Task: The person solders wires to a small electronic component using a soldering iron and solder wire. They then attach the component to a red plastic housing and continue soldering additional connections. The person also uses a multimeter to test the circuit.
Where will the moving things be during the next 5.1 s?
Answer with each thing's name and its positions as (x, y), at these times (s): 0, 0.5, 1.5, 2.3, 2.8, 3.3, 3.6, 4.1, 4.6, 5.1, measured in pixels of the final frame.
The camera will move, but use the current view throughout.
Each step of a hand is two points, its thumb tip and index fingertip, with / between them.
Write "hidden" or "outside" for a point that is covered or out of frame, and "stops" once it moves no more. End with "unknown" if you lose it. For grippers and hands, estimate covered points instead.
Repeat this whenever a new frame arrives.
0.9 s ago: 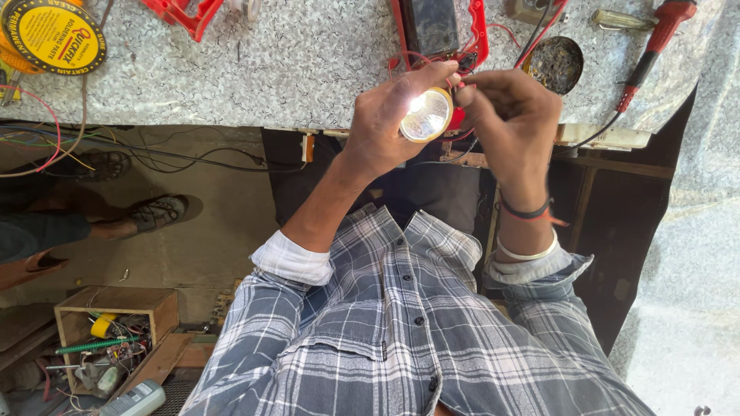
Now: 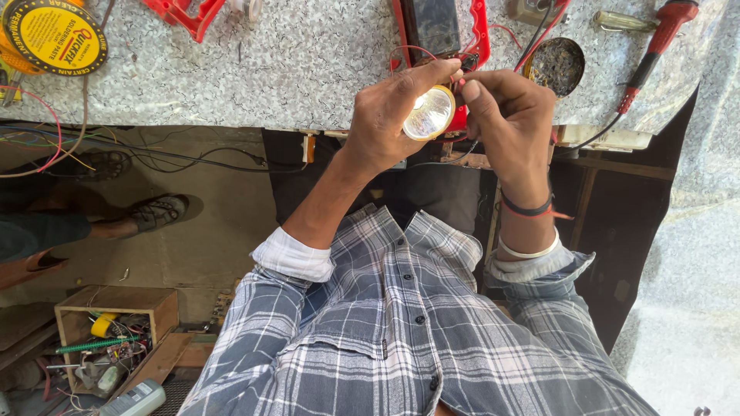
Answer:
silver cone LED reflector: (428, 113) (390, 82) (475, 89) (578, 33) (479, 87) (503, 117) (456, 104) (457, 115) (452, 114) (451, 116)
red plastic torch housing with battery: (442, 40) (442, 40) (442, 40) (439, 63) (442, 46) (441, 49) (448, 48) (447, 53) stops
small orange circuit board with switch: (460, 84) (483, 70) hidden (489, 55) (489, 55) (489, 55) (489, 55) (489, 55) (489, 55) (484, 78)
left hand: (457, 112)/(448, 63) (440, 110)/(409, 34) (486, 79)/(469, 17) (475, 71)/(490, 28) (436, 88)/(436, 65) (432, 78)/(426, 66) (419, 80)/(436, 64) (416, 106)/(437, 64) (428, 125)/(421, 90) (426, 91)/(424, 79)
right hand: (465, 86)/(462, 85) (507, 69)/(492, 75) (489, 99)/(514, 36) (596, 22)/(603, 8) (501, 84)/(513, 72) (519, 112)/(530, 102) (474, 110)/(479, 103) (473, 118)/(480, 116) (464, 120)/(472, 117) (493, 96)/(496, 69)

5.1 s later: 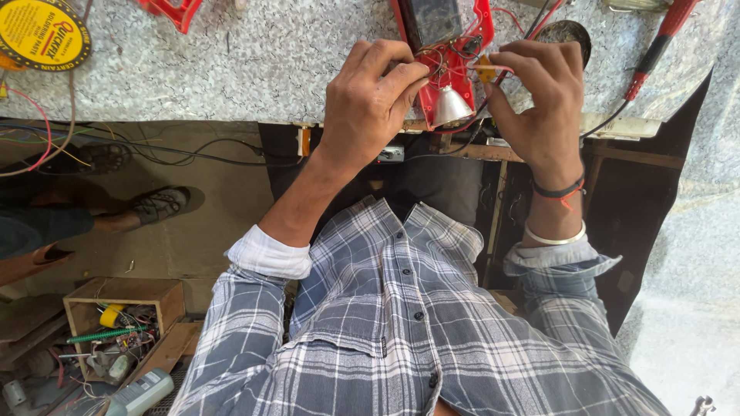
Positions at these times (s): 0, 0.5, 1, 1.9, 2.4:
small orange circuit board with switch: (486, 69) (481, 73) (478, 73) (472, 72) (469, 71)
left hand: (425, 82)/(423, 69) (429, 83)/(462, 51) (423, 79)/(443, 52) (472, 80)/(454, 46) (436, 83)/(455, 50)
right hand: (496, 85)/(499, 57) (480, 91)/(491, 66) (478, 100)/(457, 79) (472, 92)/(488, 72) (472, 87)/(479, 72)

